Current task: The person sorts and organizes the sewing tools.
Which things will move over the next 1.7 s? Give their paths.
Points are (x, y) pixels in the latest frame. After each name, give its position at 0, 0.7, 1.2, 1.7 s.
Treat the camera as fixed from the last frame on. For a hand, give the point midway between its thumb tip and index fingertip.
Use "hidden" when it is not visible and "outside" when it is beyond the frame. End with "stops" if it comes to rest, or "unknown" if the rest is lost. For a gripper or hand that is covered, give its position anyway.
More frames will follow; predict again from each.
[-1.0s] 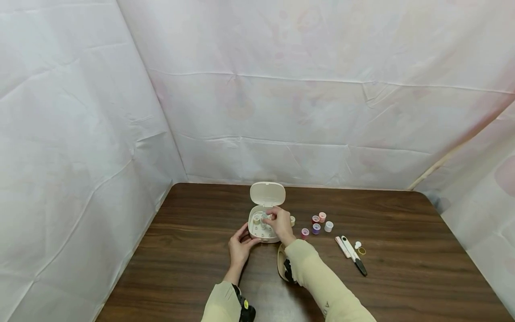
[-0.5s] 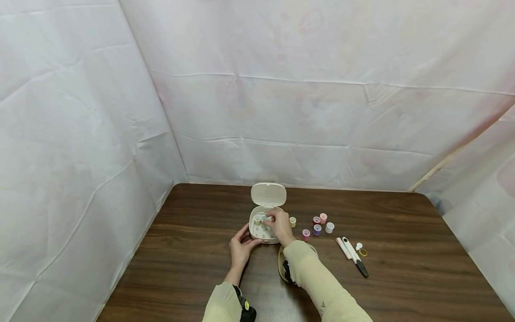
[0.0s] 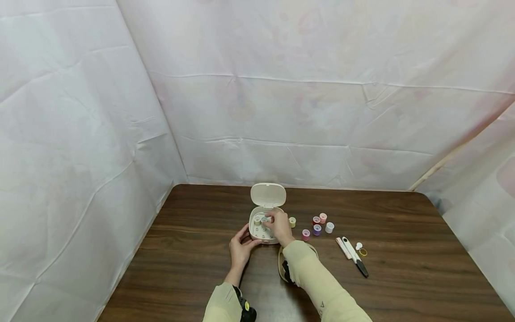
right hand: (262, 221) (267, 219) (275, 219) (288, 226)

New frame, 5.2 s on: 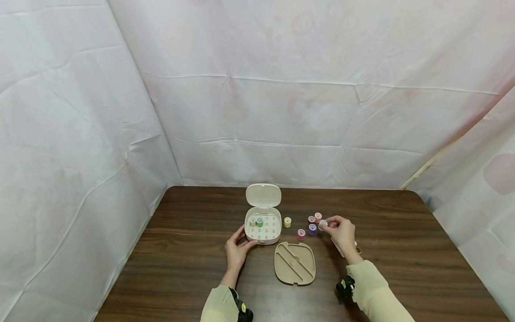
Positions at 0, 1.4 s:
white thread spool: (323, 224) (292, 217)
right hand: (323, 226) (292, 219)

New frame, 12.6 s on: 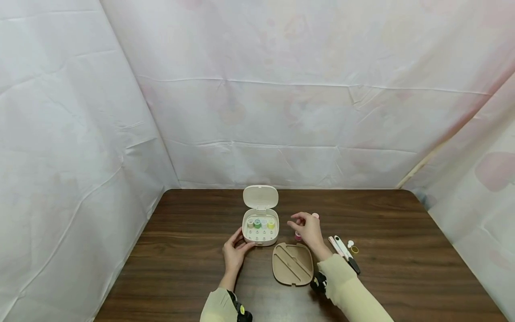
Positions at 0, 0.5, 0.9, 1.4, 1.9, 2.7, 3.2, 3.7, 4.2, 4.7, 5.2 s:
purple thread spool: hidden hidden (309, 229) (309, 229) (310, 230) (309, 229) (308, 229) (297, 228) (285, 230) (273, 230) (260, 228)

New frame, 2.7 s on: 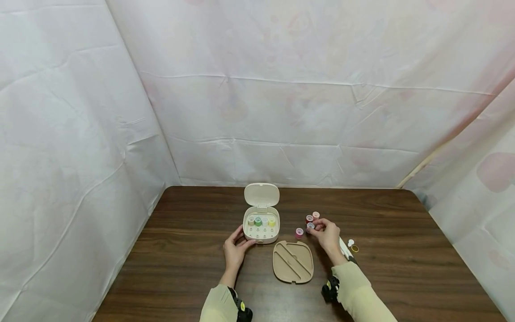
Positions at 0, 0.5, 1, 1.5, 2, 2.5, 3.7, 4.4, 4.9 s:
purple thread spool: (310, 228) (309, 227) (298, 227) (286, 228) (274, 228) (261, 226) (252, 225) stops
right hand: (311, 228) (308, 228) (298, 229) (286, 229) (272, 229) (261, 227) (251, 227) stops

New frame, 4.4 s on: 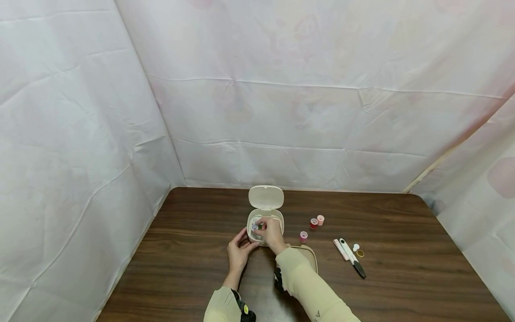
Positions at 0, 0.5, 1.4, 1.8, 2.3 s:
right hand: (253, 230) (252, 230) (265, 229) (280, 230) (294, 233)

